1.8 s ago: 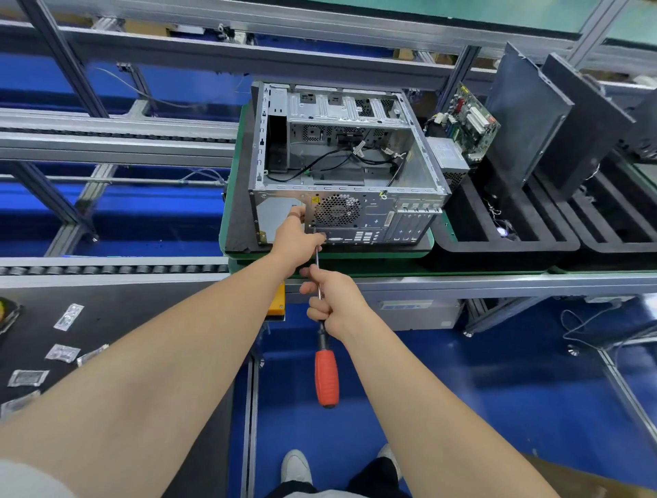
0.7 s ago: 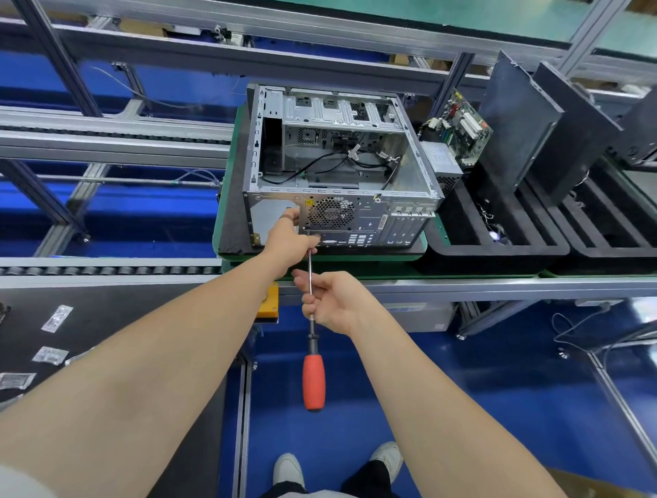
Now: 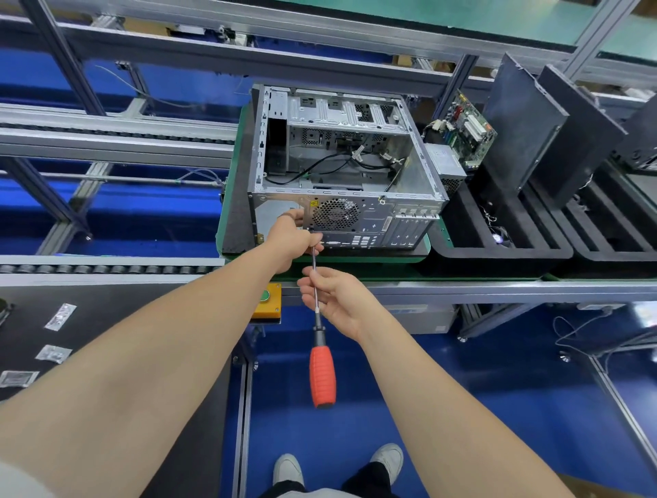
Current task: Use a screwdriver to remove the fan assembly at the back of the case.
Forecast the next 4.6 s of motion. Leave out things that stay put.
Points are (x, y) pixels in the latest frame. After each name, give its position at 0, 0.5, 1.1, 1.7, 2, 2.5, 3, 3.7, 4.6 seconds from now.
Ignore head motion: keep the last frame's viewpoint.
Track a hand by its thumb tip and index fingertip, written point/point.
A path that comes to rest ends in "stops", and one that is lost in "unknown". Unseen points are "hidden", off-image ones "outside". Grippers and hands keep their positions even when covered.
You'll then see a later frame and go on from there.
red-handled screwdriver: (321, 358) (326, 364) (325, 368) (325, 372) (341, 360) (323, 368) (322, 365) (348, 357) (317, 361)

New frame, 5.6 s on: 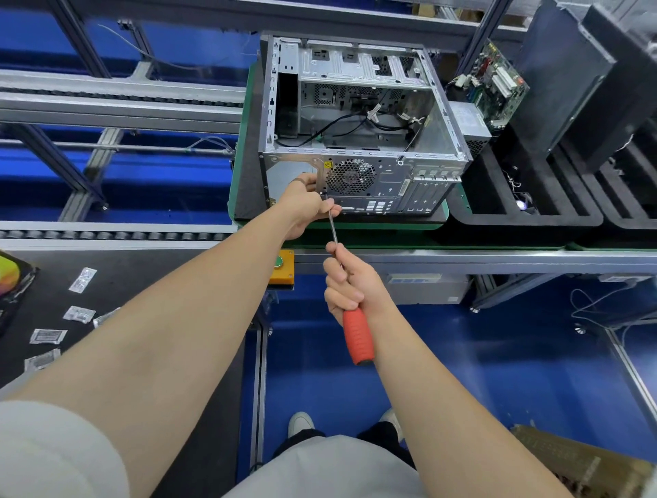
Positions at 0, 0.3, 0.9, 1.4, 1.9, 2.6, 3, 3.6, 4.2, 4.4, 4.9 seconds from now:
red-handled screwdriver: (355, 322) (353, 332) (356, 318) (358, 348) (358, 315) (347, 332) (354, 325) (351, 335) (352, 328) (357, 339) (359, 321)
right hand: (333, 250)/(324, 252) (338, 256)/(329, 264) (335, 248)/(328, 249) (339, 259)/(343, 256) (333, 238)/(325, 236) (334, 242)/(324, 248) (333, 236)/(319, 234) (332, 242)/(330, 245) (335, 236)/(320, 238) (336, 246)/(334, 244) (334, 234)/(316, 227)

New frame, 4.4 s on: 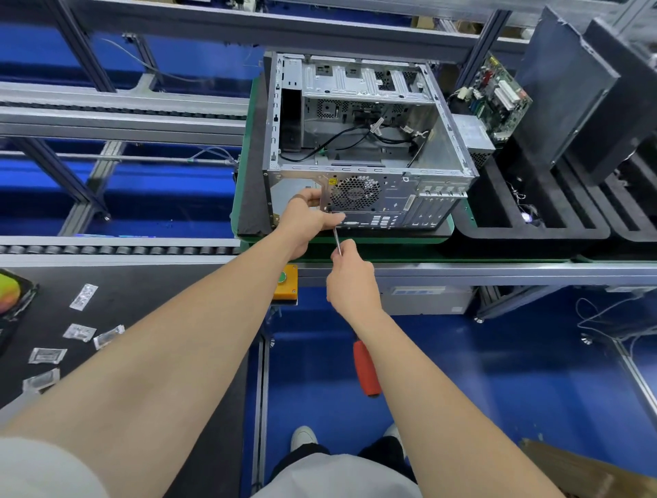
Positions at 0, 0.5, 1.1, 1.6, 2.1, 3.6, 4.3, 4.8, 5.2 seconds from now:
red-handled screwdriver: (363, 359) (365, 341) (357, 355) (361, 353) (343, 356) (348, 355) (345, 360) (379, 346) (354, 356)
left hand: (341, 222)/(330, 198) (336, 223)/(333, 200) (338, 226)/(330, 200) (338, 225)/(331, 200) (339, 225)/(330, 198) (336, 223)/(334, 199) (326, 218)/(326, 197) stops
right hand: (341, 263)/(339, 261) (339, 251)/(321, 245) (338, 257)/(320, 254) (339, 257)/(322, 252) (334, 256)/(321, 256) (333, 254)/(326, 258) (330, 259)/(328, 262) (343, 253)/(331, 250) (337, 256)/(326, 254)

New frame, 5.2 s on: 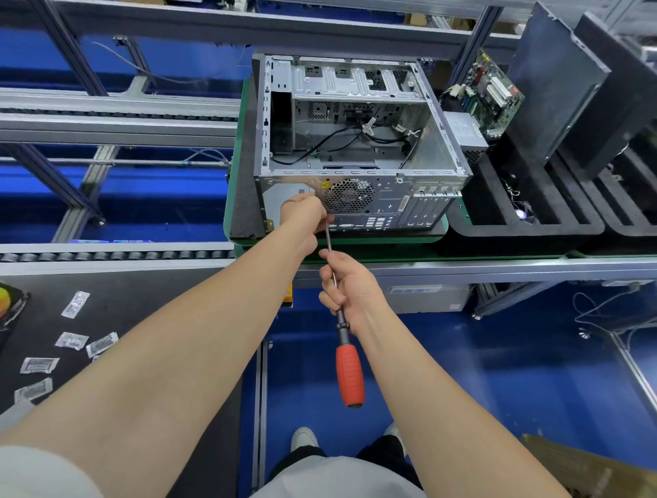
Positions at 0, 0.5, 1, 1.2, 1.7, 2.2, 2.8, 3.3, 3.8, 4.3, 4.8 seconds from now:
red-handled screwdriver: (348, 358) (341, 361) (354, 377) (371, 383) (481, 370) (534, 327) (509, 338) (436, 361) (399, 356) (400, 355) (411, 348)
left hand: (316, 221)/(317, 201) (319, 223)/(318, 198) (329, 227)/(309, 210) (341, 235)/(323, 228) (460, 238)/(458, 230) (502, 199)/(499, 195) (466, 228)/(467, 225) (379, 233)/(385, 230) (368, 232)/(372, 226) (368, 229)/(374, 229) (381, 201)/(372, 218)
right hand: (330, 258)/(318, 256) (327, 258)/(312, 257) (334, 275)/(320, 276) (345, 284)/(334, 288) (458, 280)/(444, 278) (509, 248)/(499, 245) (475, 256)/(473, 260) (401, 273)/(393, 281) (376, 271)/(355, 270) (379, 267)/(360, 269) (383, 264)/(372, 261)

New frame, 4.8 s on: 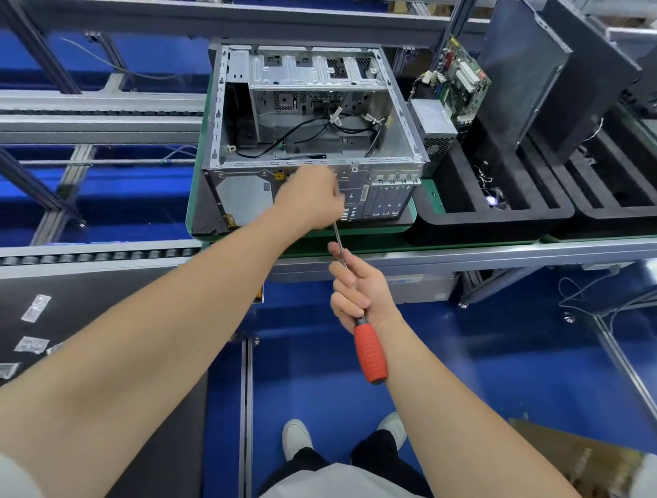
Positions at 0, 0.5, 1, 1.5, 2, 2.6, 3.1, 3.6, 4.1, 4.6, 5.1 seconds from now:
red-handled screwdriver: (368, 338) (362, 339) (371, 332) (387, 357) (379, 334) (368, 347) (361, 345) (352, 346) (363, 343) (361, 344) (374, 355)
left hand: (338, 191)/(330, 208) (359, 198)/(314, 184) (333, 197)/(308, 180) (333, 196)/(316, 179) (333, 195)/(315, 183) (334, 195)/(319, 179) (335, 195)/(318, 183) stops
right hand: (340, 254)/(327, 251) (340, 257)/(324, 261) (342, 259)/(327, 252) (356, 264)/(353, 265) (343, 258)/(336, 255) (346, 264)/(336, 270) (340, 262)/(318, 251) (338, 274)/(325, 274) (341, 264)/(325, 263) (339, 268)/(323, 261) (351, 272)/(344, 271)

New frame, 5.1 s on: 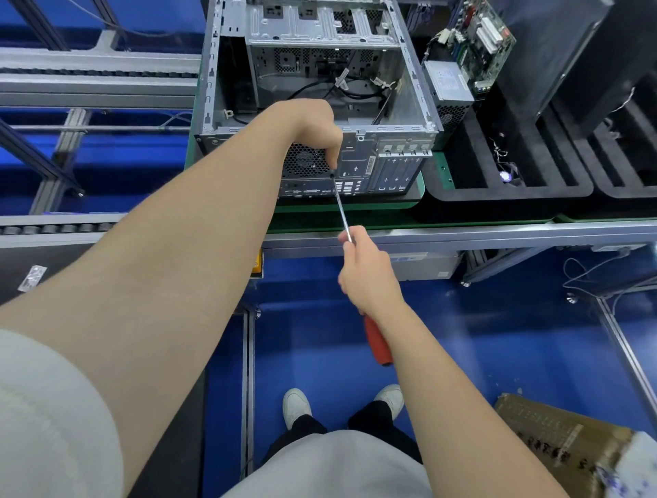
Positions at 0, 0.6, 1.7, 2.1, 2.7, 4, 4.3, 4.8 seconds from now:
red-handled screwdriver: (375, 335) hidden hidden (382, 347) (386, 314) (371, 334) (378, 320) (379, 323)

